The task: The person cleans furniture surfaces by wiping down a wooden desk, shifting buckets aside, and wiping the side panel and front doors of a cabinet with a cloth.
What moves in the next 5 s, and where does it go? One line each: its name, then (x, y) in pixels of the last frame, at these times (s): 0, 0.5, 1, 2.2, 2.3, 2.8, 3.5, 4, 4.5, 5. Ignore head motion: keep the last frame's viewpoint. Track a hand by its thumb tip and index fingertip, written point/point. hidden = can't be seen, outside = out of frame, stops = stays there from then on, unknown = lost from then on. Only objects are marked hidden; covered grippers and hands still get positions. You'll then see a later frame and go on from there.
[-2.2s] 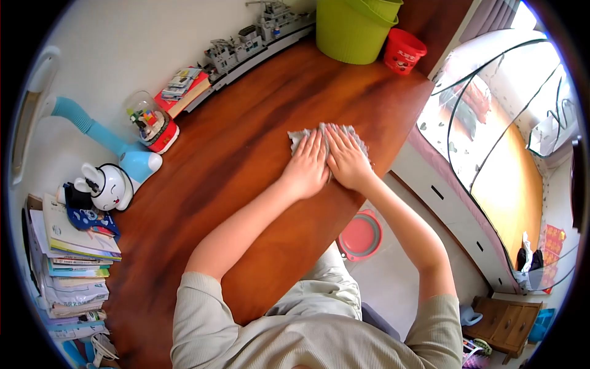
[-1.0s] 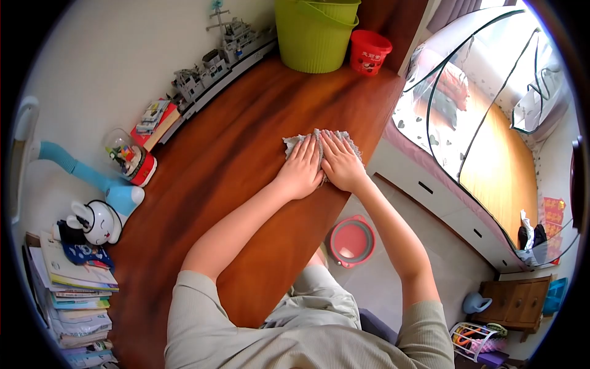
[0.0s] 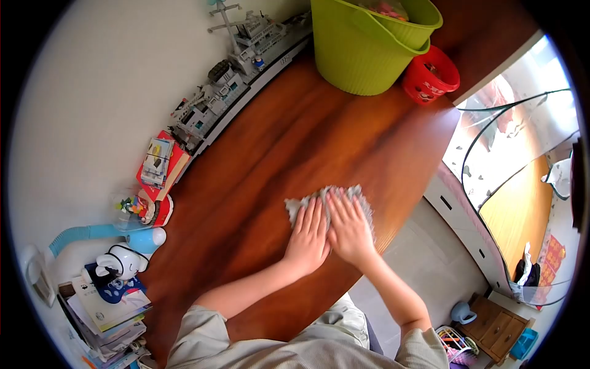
gray cleaning cloth: (328, 210) (297, 157) (299, 135) (293, 85) (297, 90) (349, 169) (392, 129) (403, 128) (385, 203) (435, 131)
left hand: (328, 239)/(322, 207) (301, 179)/(290, 153) (302, 154)/(290, 130) (300, 105)/(285, 85) (302, 107)/(288, 86) (349, 193)/(340, 166) (387, 139)/(386, 114) (396, 136)/(394, 112) (375, 217)/(382, 189) (426, 143)/(428, 122)
right hand: (331, 229)/(331, 195) (303, 168)/(297, 140) (304, 145)/(301, 116) (298, 94)/(293, 73) (302, 96)/(299, 74) (351, 183)/(354, 152) (392, 139)/(400, 120) (398, 136)/(409, 119) (377, 218)/(393, 197) (426, 139)/(438, 125)

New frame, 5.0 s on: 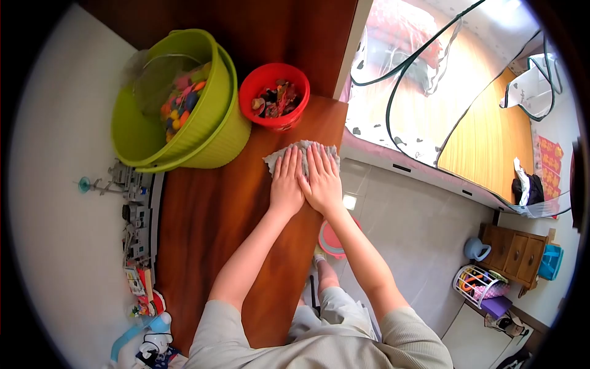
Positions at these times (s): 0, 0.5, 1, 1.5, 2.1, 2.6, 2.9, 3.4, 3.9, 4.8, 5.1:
gray cleaning cloth: (304, 163) (310, 135) (313, 149) (315, 135) (306, 158) stops
stacked green buckets with colorful toys: (180, 103) (180, 103) (180, 103) (180, 103) (180, 103) (175, 116) (154, 192) (149, 274) stops
small red bucket: (275, 97) (275, 97) (275, 97) (275, 97) (275, 97) (275, 97) (275, 97) (275, 97) (275, 97) (254, 105) (186, 169)
left hand: (304, 175)/(298, 151) (315, 152)/(304, 131) (319, 170)/(310, 149) (321, 158)/(312, 135) (124, 173)/(120, 168) (148, 171)/(119, 163) (151, 266)/(122, 253) (164, 330)/(143, 322) (153, 343)/(130, 364) (254, 130)/(233, 119) (201, 192)/(179, 189)
right hand: (299, 174)/(311, 148) (305, 132)/(314, 109) (312, 151)/(318, 127) (312, 136)/(316, 113) (229, 87)/(249, 58) (191, 121)/(199, 74) (181, 223)/(172, 166) (172, 313)/(154, 271) (212, 215)/(210, 186) (275, 112)/(279, 88) (204, 161)/(200, 147)

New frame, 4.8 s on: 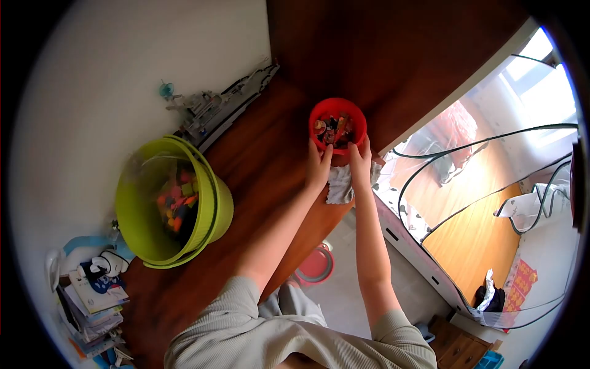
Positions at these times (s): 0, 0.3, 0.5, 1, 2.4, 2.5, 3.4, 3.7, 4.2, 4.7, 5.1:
gray cleaning cloth: (347, 183) (347, 183) (347, 183) (347, 183) (359, 176) (357, 177) (311, 176) (288, 136) (278, 103) (318, 133) (301, 117)
small red bucket: (337, 129) (265, 139) (236, 152) (233, 155) stops
left hand: (330, 144)/(317, 129) (269, 162)/(248, 150) (250, 176)/(224, 168) (259, 191)/(235, 178) (354, 182)/(351, 166) (351, 184)/(345, 168) (315, 190)/(303, 176) (295, 153)/(280, 143) (281, 115)/(267, 106) (322, 150)/(311, 137) (307, 131)/(295, 119)
right hand: (349, 142)/(358, 128) (286, 143)/(284, 132) (255, 150)/(253, 139) (257, 156)/(256, 147) (354, 182)/(367, 166) (353, 181)/(364, 163) (313, 183)/(307, 166) (291, 145)/(281, 132) (279, 107)/(275, 93) (321, 142)/(315, 126) (304, 123)/(296, 108)

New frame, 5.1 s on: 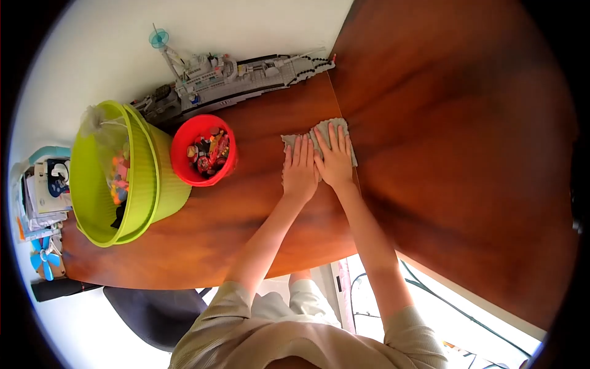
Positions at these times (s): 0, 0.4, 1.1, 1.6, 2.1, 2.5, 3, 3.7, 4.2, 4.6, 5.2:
gray cleaning cloth: (315, 149) (339, 221) (246, 257) (302, 254) (328, 248) (285, 267) (267, 323) (364, 346) (416, 312) hidden hidden
left hand: (314, 164)/(309, 141) (336, 233)/(336, 212) unknown
right hand: (317, 152)/(320, 130) (340, 223)/(350, 203) (242, 263)/(248, 245) (300, 264)/(306, 249) (326, 255)/(333, 242) (287, 271)/(289, 250) (289, 342)/(281, 319) (378, 343)/(391, 327) (444, 328)/(451, 321) unknown

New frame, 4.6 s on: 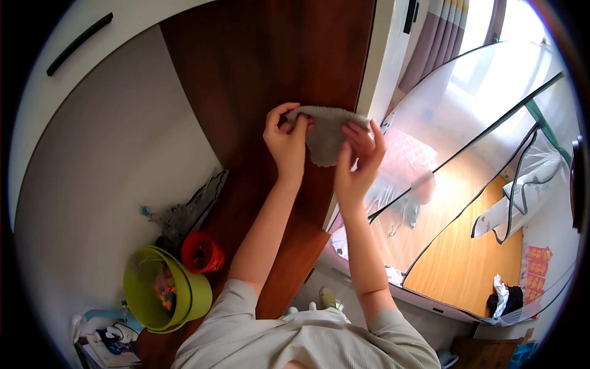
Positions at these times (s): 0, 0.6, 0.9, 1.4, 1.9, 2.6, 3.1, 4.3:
gray cleaning cloth: (327, 134) (335, 96) outside (342, 17) outside hidden outside (320, 88)
left hand: (303, 117)/(293, 105) (334, 109)/(325, 78) outside (338, 41)/outside unknown
right hand: (347, 143)/(368, 122) (341, 112)/(338, 82) outside (349, 38)/outside unknown

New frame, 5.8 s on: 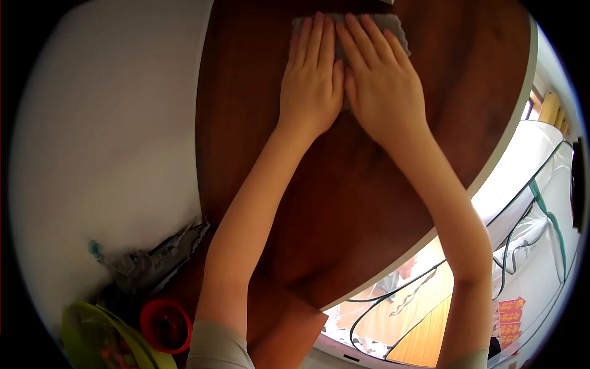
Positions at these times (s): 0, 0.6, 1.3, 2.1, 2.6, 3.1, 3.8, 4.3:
gray cleaning cloth: (343, 51) (288, 136) (286, 119) (261, 37) (266, 125) (226, 35) (216, 151) (253, 105)
left hand: (339, 62)/(327, 23) (287, 150)/(269, 119) (285, 131)/(269, 100) (266, 46)/(247, 22) (268, 143)/(250, 114) (225, 42)/(209, 25) (217, 161)/(202, 144) (255, 117)/(238, 87)
right hand: (347, 66)/(344, 28) (294, 157)/(281, 121) (295, 140)/(282, 102) (269, 45)/(253, 18) (278, 144)/(259, 112) (232, 37)/(217, 20) (223, 165)/(209, 144) (258, 126)/(248, 94)

